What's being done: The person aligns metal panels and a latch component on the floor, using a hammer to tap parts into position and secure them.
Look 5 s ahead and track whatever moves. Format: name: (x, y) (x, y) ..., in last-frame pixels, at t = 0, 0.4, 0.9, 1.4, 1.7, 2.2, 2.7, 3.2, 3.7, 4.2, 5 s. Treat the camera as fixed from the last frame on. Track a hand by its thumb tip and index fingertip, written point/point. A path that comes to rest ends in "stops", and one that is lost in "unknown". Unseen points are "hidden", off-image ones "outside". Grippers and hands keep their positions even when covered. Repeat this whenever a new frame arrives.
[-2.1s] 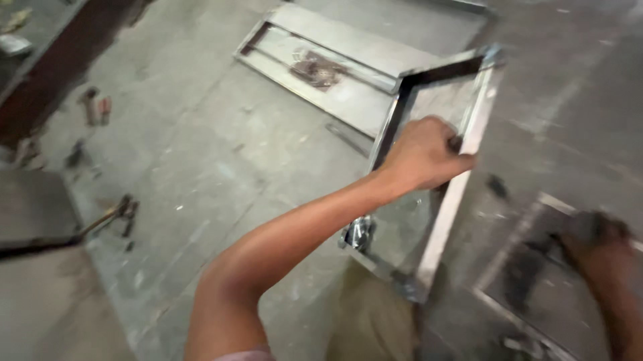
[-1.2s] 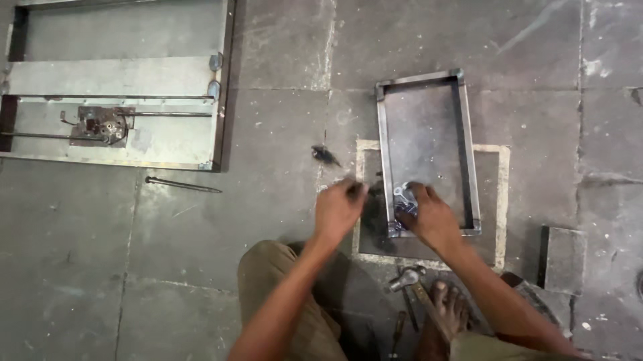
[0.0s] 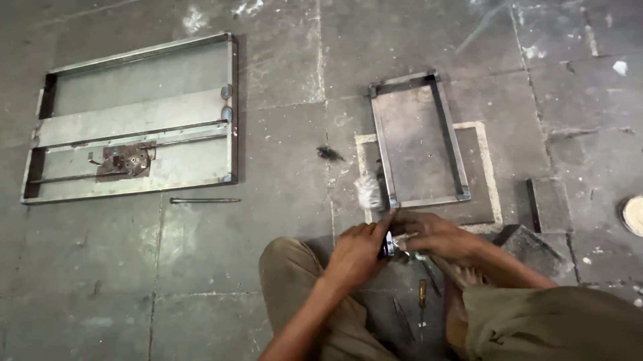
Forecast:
dark blue lock: (387, 244) (398, 251) (398, 238) (299, 261) (406, 229) (406, 227) (408, 224) (412, 227) (409, 235) (412, 237) (412, 225)
small clear plastic bag: (404, 244) (447, 211) (507, 166) stops
silver key: hidden hidden (415, 245) (420, 236) (423, 232) (427, 234) (427, 235) (429, 235) (445, 236) (430, 240) (439, 223)
left hand: (386, 261)/(389, 212) (385, 259)/(399, 234) (391, 247)/(390, 218) (319, 272)/(319, 265) (420, 227)/(418, 215) (421, 220)/(419, 216) (420, 220)/(417, 215) (425, 226)/(422, 217) (425, 232)/(424, 227) (424, 229)/(423, 222) (413, 233)/(407, 213)
right hand: (402, 247)/(390, 228) (438, 248)/(421, 220) (407, 259)/(399, 240) (470, 230)/(465, 226) (438, 232)/(436, 236) (438, 235)/(436, 236) (437, 239)/(435, 237) (435, 236)/(435, 234) (437, 236)/(438, 228) (436, 239)/(433, 241) (453, 216)/(456, 210)

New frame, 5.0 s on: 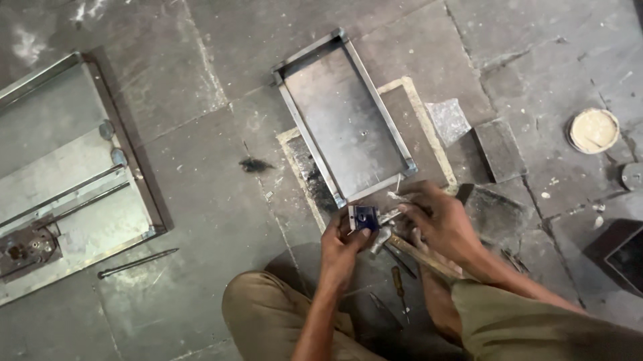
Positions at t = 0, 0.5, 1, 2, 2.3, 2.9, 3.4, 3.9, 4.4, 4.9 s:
dark blue lock: (364, 219) (370, 234) (366, 227) (370, 235) (369, 237) (341, 232) (331, 230) (339, 230) (370, 234) (371, 237)
silver key: (392, 214) (386, 224) (383, 221) (390, 229) (388, 229) (405, 206) (416, 191) stops
left hand: (367, 230)/(355, 204) (365, 229)/(368, 223) (374, 240)/(365, 211) (382, 245)/(376, 222) (376, 241)/(370, 220) (354, 236)/(346, 214) (344, 236)/(336, 216) (353, 233)/(345, 215) (354, 227)/(368, 236) (355, 230)/(374, 237)
right hand: (405, 206)/(405, 193) (398, 227)/(393, 218) (391, 230)/(385, 219) (392, 224)/(395, 228) (397, 235)/(400, 223) (411, 220)/(411, 226) (573, 148)/(598, 130) (606, 139)/(616, 124) (419, 228)/(394, 213) (401, 238)/(373, 228)

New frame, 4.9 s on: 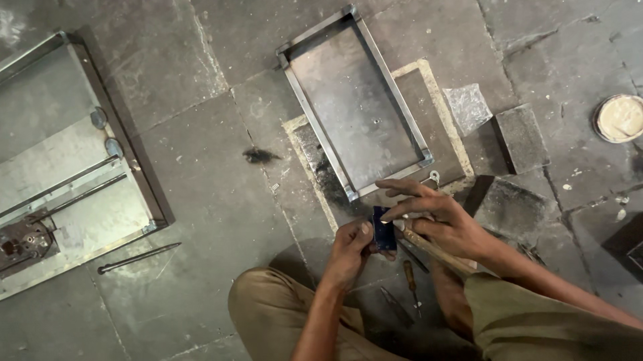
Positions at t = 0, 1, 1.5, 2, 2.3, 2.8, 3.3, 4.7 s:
dark blue lock: (384, 229) (364, 217) (364, 220) (367, 221) (372, 220) (380, 228) (377, 228) (343, 231)
left hand: (367, 222)/(386, 228) (381, 229)/(357, 200) (383, 231)/(357, 206) (387, 233)/(360, 208) (385, 234)/(365, 204) (360, 223)/(383, 209) (357, 224)/(381, 210) (330, 237)/(339, 227)
right hand: (418, 232)/(388, 221) (413, 235)/(386, 212) (414, 241)/(379, 220) (412, 239)/(381, 218) (412, 235)/(383, 213) (416, 233)/(384, 218) (416, 230)/(385, 216) (568, 169)/(566, 173)

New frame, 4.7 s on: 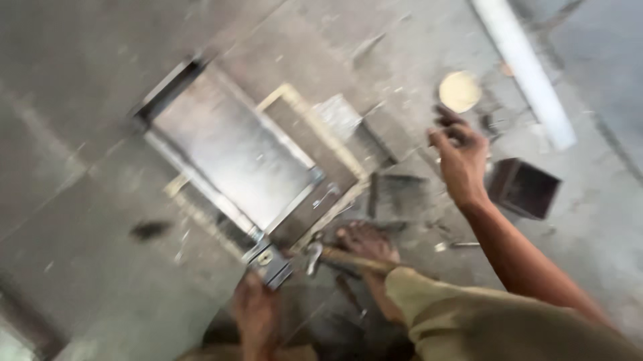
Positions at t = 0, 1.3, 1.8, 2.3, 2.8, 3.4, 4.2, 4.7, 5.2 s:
small rectangular metal tray panel: (229, 152) (219, 158) (208, 288) (206, 292) (212, 284) (226, 275) (234, 266) (237, 261) (260, 240)
dark blue lock: (269, 265) (339, 133) (251, 295) (256, 330) (256, 330) (258, 333) (260, 334) (265, 334) (247, 299)
left hand: (257, 277)/(265, 261) (282, 247)/(270, 229) outside/(263, 338) outside/(264, 353) outside/(260, 354) outside/(263, 352) outside/(266, 357) outside (284, 359)/(259, 335)
right hand: (431, 138)/(433, 141) (358, 152)/(333, 113) (294, 256)/(246, 281) (303, 303)/(261, 339) (306, 304)/(264, 342) (306, 311)/(269, 346) (311, 310)/(267, 345) (313, 312)/(275, 345) (287, 254)/(250, 272)

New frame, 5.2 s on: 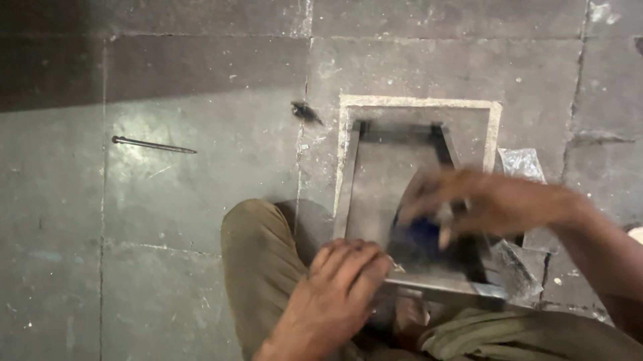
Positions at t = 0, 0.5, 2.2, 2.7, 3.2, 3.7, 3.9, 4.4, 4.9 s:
small rectangular metal tray panel: (410, 206) (431, 120) (427, 134) stops
dark blue lock: (419, 236) outside stops
wooden-handled ball-peen hammer: (426, 263) (426, 263) (608, 291) outside (475, 231) (470, 212) (505, 255) (554, 260) (506, 258)
short steel chisel: hidden hidden hidden (298, 186) (380, 188) (383, 186) (382, 188) (381, 200) (380, 197)
left hand: (373, 292)/(383, 262) (397, 206)/(401, 193) unknown
right hand: (445, 235)/(414, 221) outside/(638, 241) (467, 260)/(485, 253) (554, 315)/(571, 318) (444, 246)/(458, 251) (447, 232)/(464, 233) (471, 269)/(488, 265) (504, 277)/(507, 282) (476, 281)/(496, 280)

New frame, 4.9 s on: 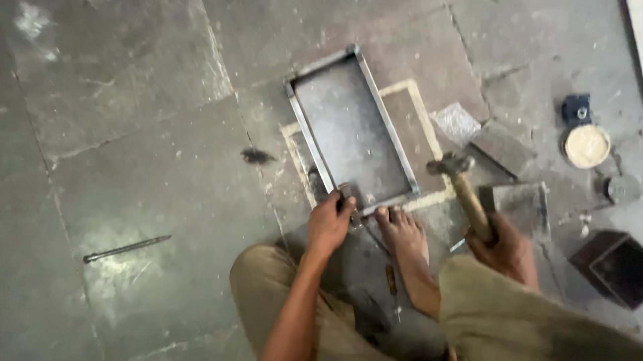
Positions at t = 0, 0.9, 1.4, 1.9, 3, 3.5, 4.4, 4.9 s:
wooden-handled ball-peen hammer: (466, 196) (460, 197) (457, 198) hidden (429, 216) (457, 195) (549, 125) (534, 95)
short steel chisel: (349, 198) (377, 188) (372, 184) (374, 190) (356, 185) (359, 186) (355, 203) (357, 209)
left hand: (351, 195)/(342, 195) (375, 198)/(375, 180) (375, 193)/(373, 176) (374, 197)/(371, 183) (369, 194)/(357, 181) (371, 195)/(356, 183) (365, 206)/(361, 196) (368, 211)/(357, 202)
right hand: (465, 230)/(482, 222) (386, 222)/(382, 208) (472, 247)/(482, 233) (386, 225)/(384, 215) (402, 222)/(399, 210) (388, 220)/(385, 208) (538, 121)/(530, 127) (425, 202)/(430, 194)

